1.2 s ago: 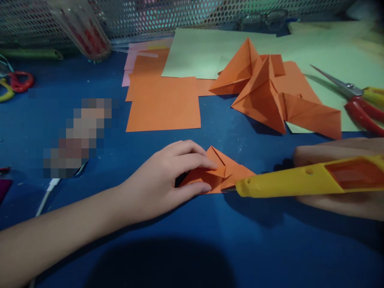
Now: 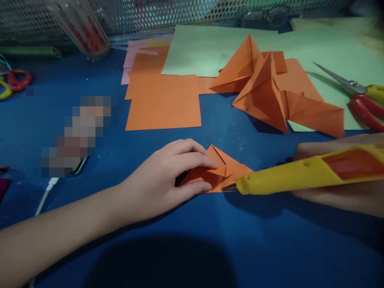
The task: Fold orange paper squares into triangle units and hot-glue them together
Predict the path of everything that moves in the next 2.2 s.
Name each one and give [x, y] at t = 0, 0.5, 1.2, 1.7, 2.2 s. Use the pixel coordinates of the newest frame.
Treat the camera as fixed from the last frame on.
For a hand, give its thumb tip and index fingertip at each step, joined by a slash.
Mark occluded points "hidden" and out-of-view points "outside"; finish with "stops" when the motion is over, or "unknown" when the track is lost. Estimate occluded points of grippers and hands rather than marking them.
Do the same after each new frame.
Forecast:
yellow hot glue gun: [330, 170] [332, 171] [335, 171] [338, 171] [346, 173]
right hand: [284, 187]/[287, 163] [282, 173]/[282, 166] unknown

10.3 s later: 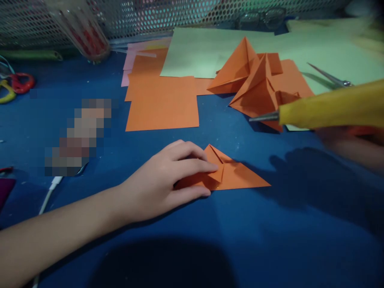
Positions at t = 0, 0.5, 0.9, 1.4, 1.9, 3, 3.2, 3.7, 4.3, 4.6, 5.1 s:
yellow hot glue gun: hidden [348, 101] [343, 104] [341, 105] [339, 105] [337, 107] [336, 107] [335, 108] [333, 109] stops
folded orange paper triangle unit: [218, 172] [220, 173] [220, 173] [221, 173] [223, 173] [224, 171] [223, 171] [224, 171] [221, 174] [223, 156] [222, 169]
left hand: [207, 185]/[217, 170] [209, 186]/[217, 176] [211, 188]/[218, 178] [211, 190]/[221, 183] [212, 189]/[221, 183] [206, 185]/[220, 183] [208, 186]/[218, 182] [203, 179]/[225, 155] [218, 191]/[217, 174] [204, 173]/[202, 179] [223, 211]/[224, 185]

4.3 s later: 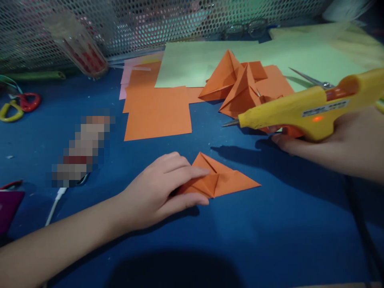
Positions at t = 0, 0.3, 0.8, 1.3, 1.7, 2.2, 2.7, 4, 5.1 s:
yellow hot glue gun: [308, 113] [309, 113] [308, 114] [308, 114] [308, 113] [307, 113] [307, 114] [303, 116] [295, 122]
folded orange paper triangle unit: [209, 178] [210, 162] [212, 173] [211, 179] [209, 176] [208, 169] [208, 170] [202, 169] [199, 161]
left hand: [205, 193]/[207, 178] [193, 177]/[192, 184] [212, 212]/[215, 188] [200, 219]/[209, 203] [205, 204]/[203, 192] [208, 193]/[203, 181] [204, 196]/[196, 196] [196, 169]/[196, 172] [194, 177]/[202, 181]
right hand: [275, 138]/[274, 133] [276, 139]/[275, 134] [274, 137]/[275, 134] [274, 139]/[272, 131] [273, 139]/[273, 132] [274, 139]/[273, 132] [276, 139]/[275, 133] [272, 141]/[280, 142] [263, 142]/[263, 140]

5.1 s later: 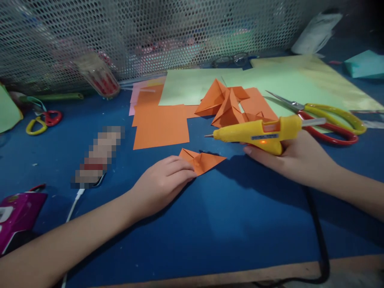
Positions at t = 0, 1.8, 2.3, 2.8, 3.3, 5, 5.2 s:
yellow hot glue gun: [259, 134] [21, 129] [39, 150] [52, 154] [56, 159] stops
folded orange paper triangle unit: [196, 163] [176, 163] [181, 158] [181, 158] [258, 41] [246, 100] [246, 100]
orange paper square: [161, 126] [161, 126] [161, 126] [161, 126] [160, 125] [187, 153] [195, 175]
left hand: [192, 176]/[198, 180] [57, 148]/[49, 158] [62, 156]/[46, 156] [80, 149]/[60, 139] [166, 142]/[147, 110] [190, 168]/[201, 171] [212, 204]/[229, 198]
right hand: [244, 148]/[246, 147] [185, 177]/[180, 161] [187, 167]/[184, 152] [186, 170]/[183, 156] [306, 25]/outside [204, 171]/[202, 167] [232, 193]/[245, 200]

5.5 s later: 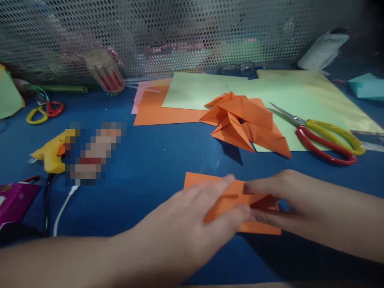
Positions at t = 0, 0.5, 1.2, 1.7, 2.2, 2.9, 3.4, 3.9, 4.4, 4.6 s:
left hand: [218, 228]/[248, 211] [236, 279]/[244, 221] [221, 257]/[243, 218] [224, 264]/[241, 218] [216, 278]/[231, 218] [208, 231]/[199, 233] [189, 238]/[197, 242] [181, 230]/[186, 248] unknown

